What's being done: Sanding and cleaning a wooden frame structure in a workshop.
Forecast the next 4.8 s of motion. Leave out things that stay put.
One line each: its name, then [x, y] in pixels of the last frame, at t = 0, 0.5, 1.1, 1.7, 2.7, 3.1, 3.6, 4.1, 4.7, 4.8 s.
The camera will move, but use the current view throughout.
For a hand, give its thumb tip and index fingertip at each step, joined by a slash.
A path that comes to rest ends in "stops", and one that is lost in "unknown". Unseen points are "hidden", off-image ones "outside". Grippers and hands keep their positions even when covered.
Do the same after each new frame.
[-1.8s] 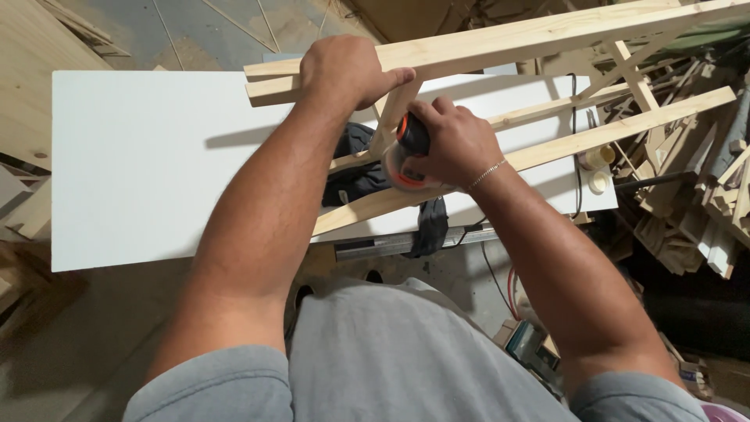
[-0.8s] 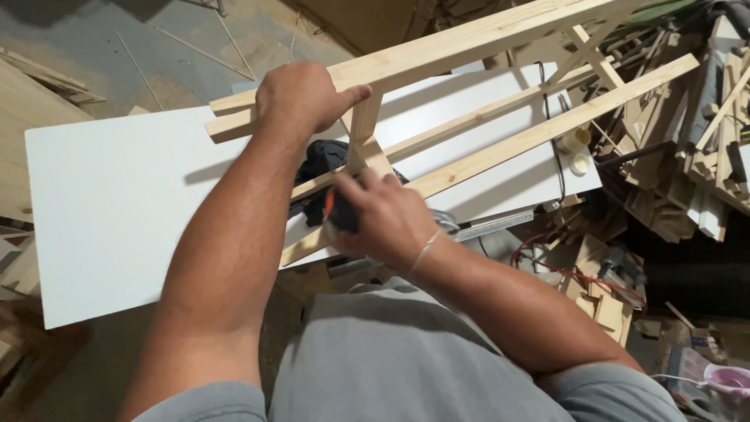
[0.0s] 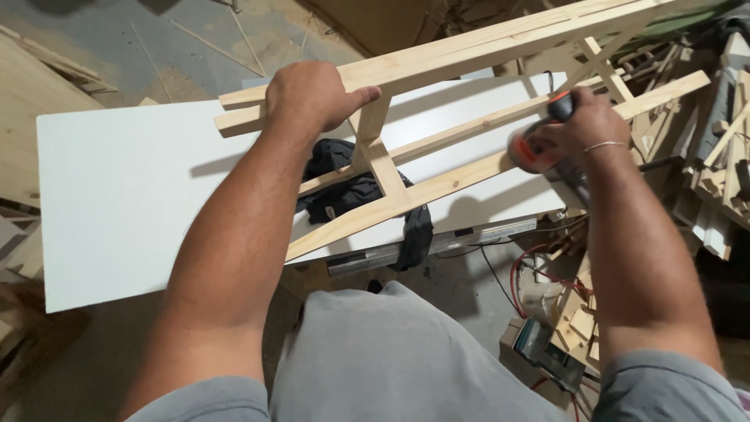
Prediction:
wooden frame with cross braces: [475, 123] [474, 123] [471, 122] [466, 122] [463, 125] [469, 124] [493, 124] [491, 125] [476, 139] [477, 137]
black and orange orbital sander: [547, 141] [510, 150] [435, 185] [428, 183] [431, 189] [401, 173] [352, 211] [445, 183] [432, 212] [404, 225]
right hand: [537, 132]/[570, 103] [500, 151]/[526, 109] [437, 196]/[441, 143] [430, 193]/[431, 142] [430, 205]/[428, 152] [408, 190]/[398, 134] [341, 231]/[324, 187] [437, 204]/[446, 147] [414, 222]/[437, 187] [382, 243]/[392, 210]

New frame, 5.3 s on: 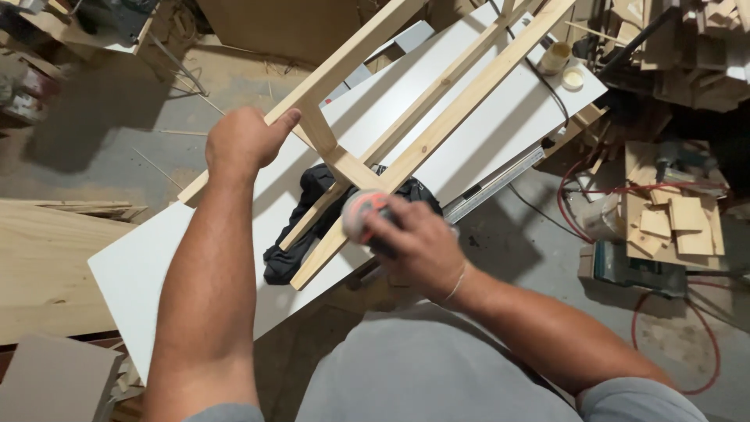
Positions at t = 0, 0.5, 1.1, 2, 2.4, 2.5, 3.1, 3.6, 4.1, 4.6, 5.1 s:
wooden frame with cross braces: [416, 108] [427, 91] [441, 76] [433, 77] [425, 83] [425, 84] [425, 87] [423, 88] [415, 99] [417, 95] [437, 78]
black and orange orbital sander: [375, 223] [513, 112] [536, 149] [428, 197] [421, 190] [421, 190] [417, 189] [421, 198] [404, 196] [407, 181] [407, 181]
black and orange utility knife: hidden hidden hidden [527, 19] [527, 19] [527, 19] [527, 19] [527, 19] [555, 28] [579, 35] [600, 42]
left hand: [301, 117]/[264, 147] [301, 117]/[266, 149] [300, 121]/[269, 162] [302, 122]/[261, 153] [302, 123]/[264, 151] [302, 124]/[263, 151] [304, 123]/[265, 147] [304, 121]/[266, 146] [301, 121]/[264, 149] [300, 124]/[268, 159] [293, 147]/[275, 166]
right hand: [376, 249]/[362, 215] [510, 111]/[534, 66] [534, 148]/[541, 114] [420, 213]/[401, 196] [403, 193]/[406, 186] [405, 192]/[411, 184] [396, 197]/[383, 169] [418, 205]/[408, 181] [383, 213]/[372, 173] [430, 206]/[430, 180] [589, 50]/[592, 52]

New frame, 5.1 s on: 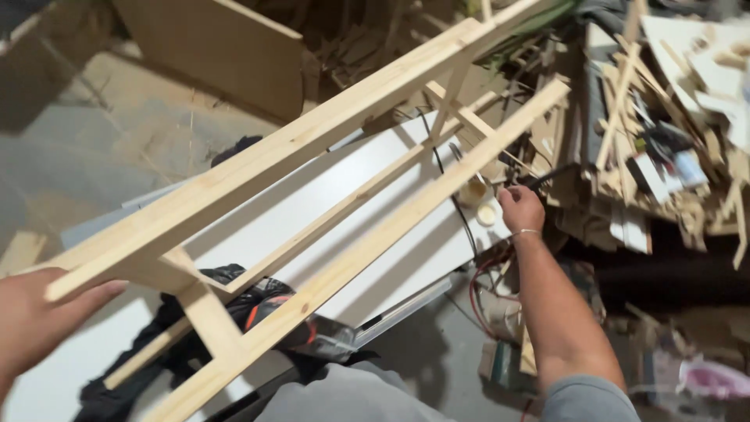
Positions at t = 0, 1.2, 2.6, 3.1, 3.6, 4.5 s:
wooden frame with cross braces: [340, 205] [280, 218] [178, 265] [176, 268] stops
black and orange utility knife: [511, 191] [533, 228] outside outside outside [227, 388]
left hand: [119, 284]/[90, 301] [143, 278]/[86, 290] [149, 327]/[107, 304] [145, 331]/[103, 308] [148, 330]/[103, 308] [149, 337]/[105, 312]
right hand: [501, 192]/[504, 192] [537, 210]/[537, 209] [219, 421]/[209, 399] [237, 401]/[223, 390] [235, 399]/[223, 388] [267, 370]/[269, 340]

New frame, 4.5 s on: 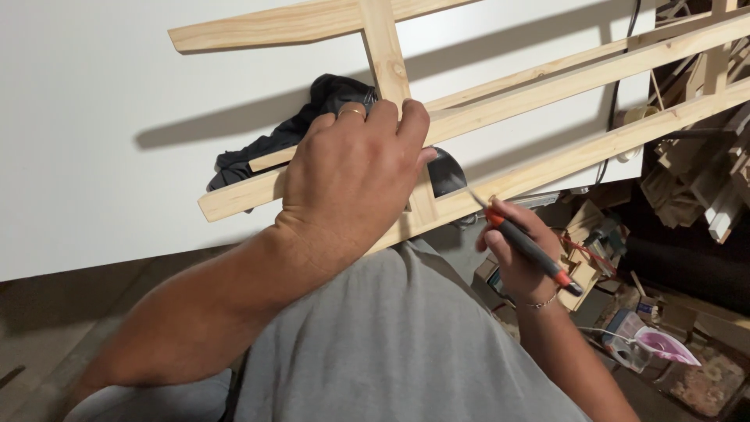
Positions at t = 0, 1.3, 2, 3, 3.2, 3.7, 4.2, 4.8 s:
wooden frame with cross braces: [516, 100] [498, 120] [499, 121] [552, 96] [546, 95] [554, 96] stops
black and orange utility knife: [525, 244] [470, 258] [486, 241] [536, 223] [533, 229] [512, 243] stops
left hand: [429, 158]/[405, 111] [437, 166]/[406, 124] [435, 164]/[404, 127] [411, 164]/[403, 119] stops
right hand: [490, 231]/[494, 204] [447, 256]/[433, 237] [470, 249]/[450, 227] [490, 213]/[496, 201] [484, 221]/[492, 203] [463, 232]/[474, 217] stops

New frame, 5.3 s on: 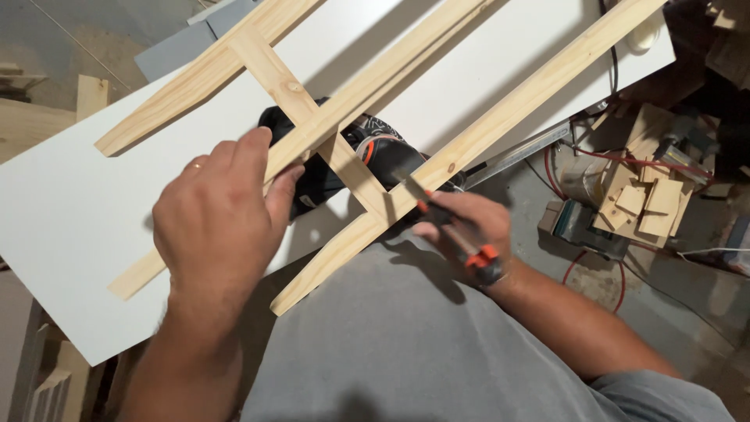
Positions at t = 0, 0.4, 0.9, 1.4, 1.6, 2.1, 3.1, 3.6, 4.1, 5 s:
wooden frame with cross braces: [410, 59] [429, 67] [450, 81] [457, 82] [470, 81] [456, 98] [507, 65] [509, 56] [503, 27] outside
black and orange utility knife: [455, 232] [614, 204] [516, 127] [506, 114] stops
left hand: [299, 169]/[261, 145] [280, 140]/[224, 152] [254, 122]/[227, 154] [249, 111]/[223, 171] [247, 106]/[215, 170] [233, 101]/[216, 160] [282, 141]/[256, 163] [287, 185]/[271, 179] [243, 223]/[198, 220] [243, 203]/[247, 212]
right hand: [418, 236]/[430, 200] [574, 194]/[586, 194] [513, 139]/[518, 122] [493, 170]/[500, 171] [426, 251]/[403, 204] [369, 287]/[339, 231] [506, 129]/[523, 72] outside outside outside

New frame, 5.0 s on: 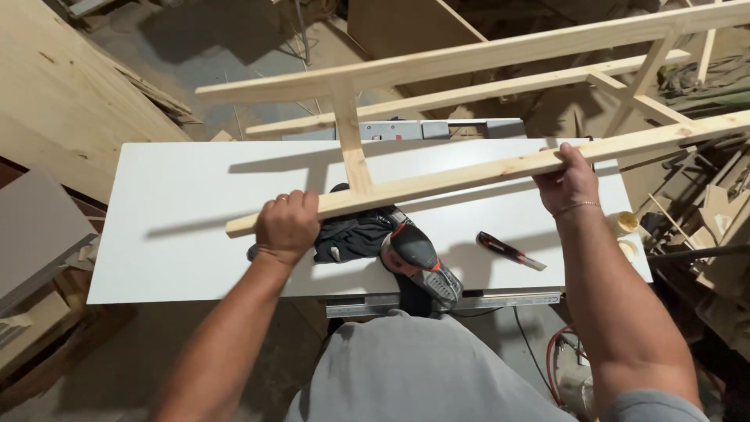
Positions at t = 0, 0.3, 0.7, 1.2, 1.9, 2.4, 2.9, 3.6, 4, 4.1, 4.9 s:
wooden frame with cross braces: [492, 123] [488, 135] [482, 177] [486, 183] [468, 186] [456, 184] [479, 177] [436, 181] [417, 186] stops
black and orange orbital sander: [417, 258] [417, 258] [417, 258] [417, 258] [409, 245] [420, 275] [502, 312] [401, 261] [384, 255] [377, 255] [361, 255]
left hand: [310, 201]/[307, 210] [316, 209]/[314, 218] [350, 242]/[326, 227] [337, 165]/[316, 127] [355, 151]/[319, 141] [356, 151]/[316, 144] [355, 173]/[321, 160] [356, 172]/[328, 166] [367, 163]/[330, 168] [367, 163]/[332, 167] [364, 160]/[328, 160]
right hand: [562, 144]/[561, 150] [557, 159]/[558, 163] [561, 180]/[555, 180] [535, 212]/[528, 212] [381, 261]/[392, 219] [415, 284]/[419, 266] [513, 331]/[511, 287] [400, 279]/[404, 225] [379, 267]/[390, 219] [372, 263]/[385, 215] [358, 266]/[364, 213]

